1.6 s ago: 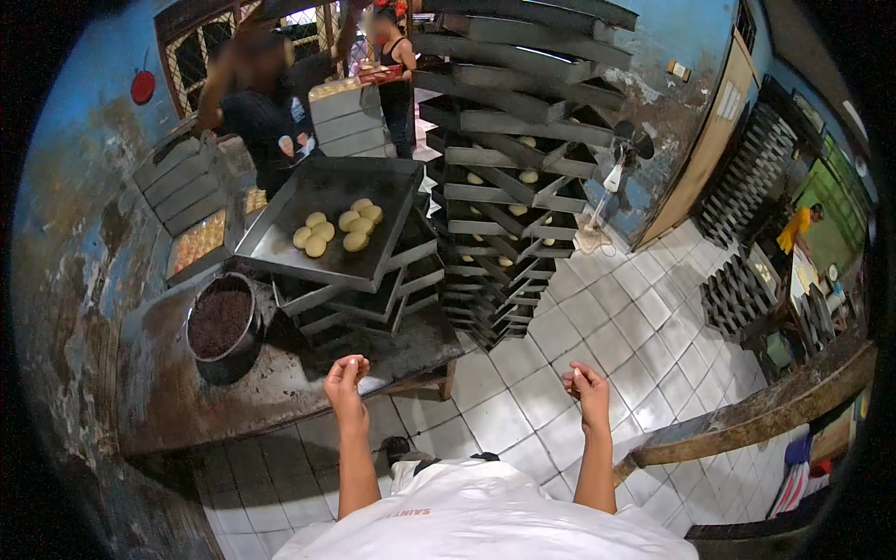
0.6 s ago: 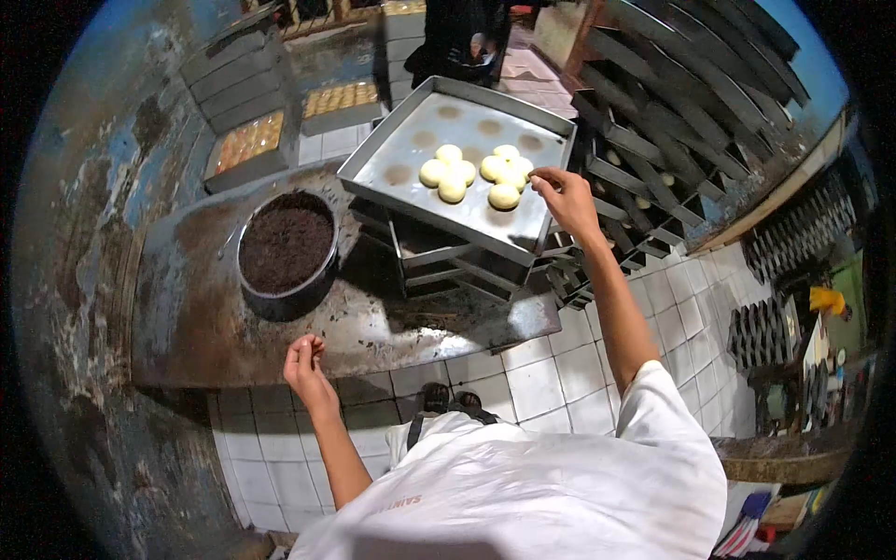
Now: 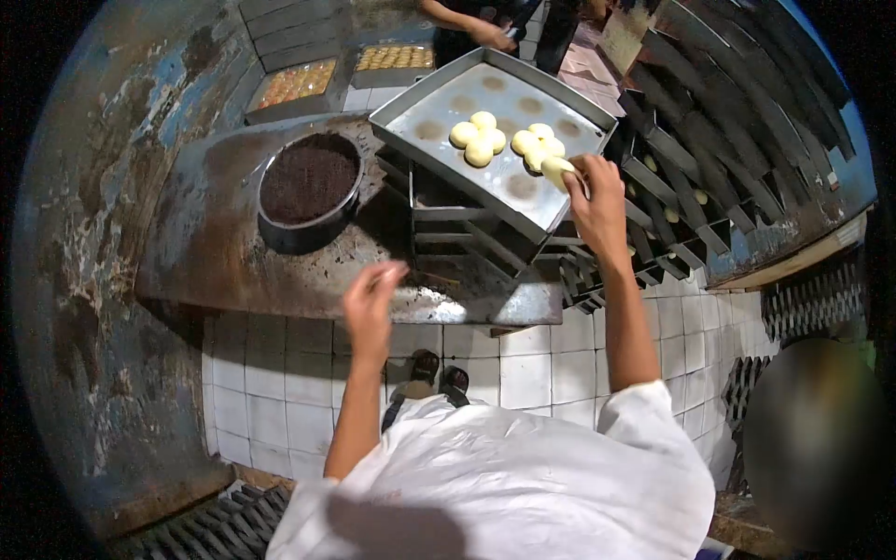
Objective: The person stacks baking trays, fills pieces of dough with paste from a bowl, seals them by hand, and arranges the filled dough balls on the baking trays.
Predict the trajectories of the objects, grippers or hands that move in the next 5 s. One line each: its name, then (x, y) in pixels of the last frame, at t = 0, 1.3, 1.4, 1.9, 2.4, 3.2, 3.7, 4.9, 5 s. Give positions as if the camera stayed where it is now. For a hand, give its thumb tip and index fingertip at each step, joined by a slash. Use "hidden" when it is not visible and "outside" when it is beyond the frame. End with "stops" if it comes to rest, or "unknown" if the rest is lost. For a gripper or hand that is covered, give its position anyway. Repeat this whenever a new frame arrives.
pale dough ball: (559, 172) (248, 254) (243, 248) (264, 224) (360, 239) (321, 220) (269, 216) (261, 241) (272, 237)
small metal spoon: (437, 279) (279, 198) (272, 198) (278, 214) (424, 287) stops
left hand: (393, 272)/(398, 264) (228, 248)/(239, 245) (224, 242)/(234, 239) (246, 214)/(256, 211) (328, 219)/(356, 218) (311, 219)/(301, 199) (257, 210)/(270, 190) (252, 223)/(266, 219) (267, 219)/(278, 219)
right hand: (568, 178)/(573, 169) (298, 207)/(294, 199) (281, 201)/(278, 195) (285, 218)/(291, 218) (428, 282)/(438, 285) (327, 233)/(329, 217) (273, 220)/(277, 204) (263, 234)/(270, 226) (274, 235)/(275, 222)

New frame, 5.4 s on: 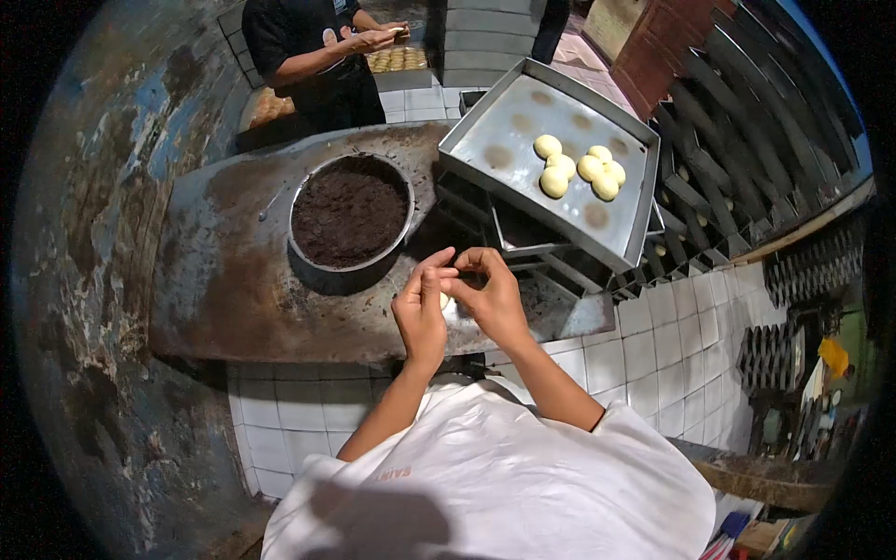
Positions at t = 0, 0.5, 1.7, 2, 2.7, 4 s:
pale dough ball: (445, 300) (508, 140) (500, 153) stops
pale dough ball: (554, 182) hidden (595, 183) (563, 227) (362, 318) (392, 290)
small metal spoon: (506, 319) (506, 319) (506, 319) hidden hidden (434, 307)
left hand: (430, 267)/(451, 264) (395, 309)/(394, 293) (513, 236)/(515, 231) (572, 227)/(558, 214) (343, 296)/(349, 297) (360, 275)/(376, 268)
right hand: (449, 279)/(459, 255) (513, 160)/(506, 129) (607, 194)/(605, 176) (586, 215)/(585, 207) (499, 317)/(502, 311) (447, 308)/(454, 311)

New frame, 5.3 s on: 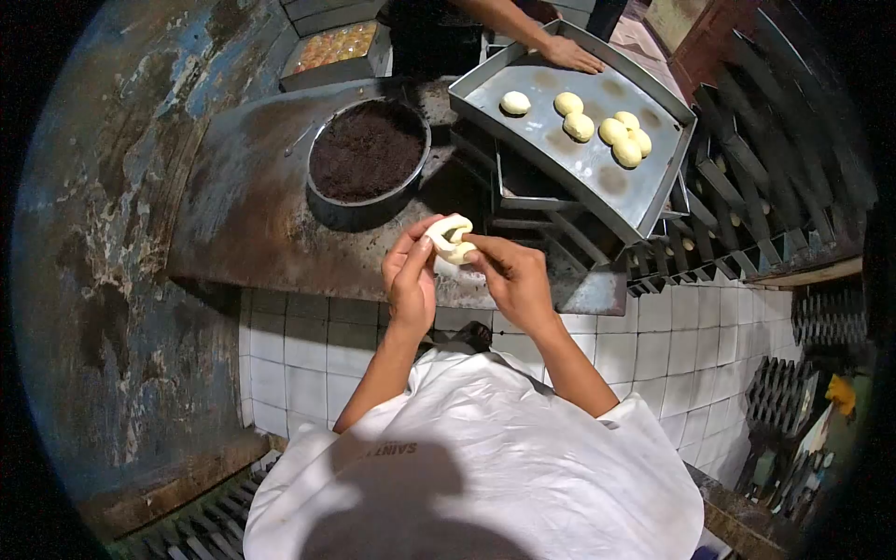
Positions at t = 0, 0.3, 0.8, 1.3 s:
pale dough ball: (451, 238) (414, 231) (348, 218) (314, 235)
left hand: (428, 239)/(437, 216) (410, 236)/(414, 201) (329, 216)/(350, 197) (301, 211)/(318, 211)
right hand: (469, 266)/(471, 244) (427, 231)/(432, 224) (356, 221)/(363, 216) (332, 231)/(323, 211)

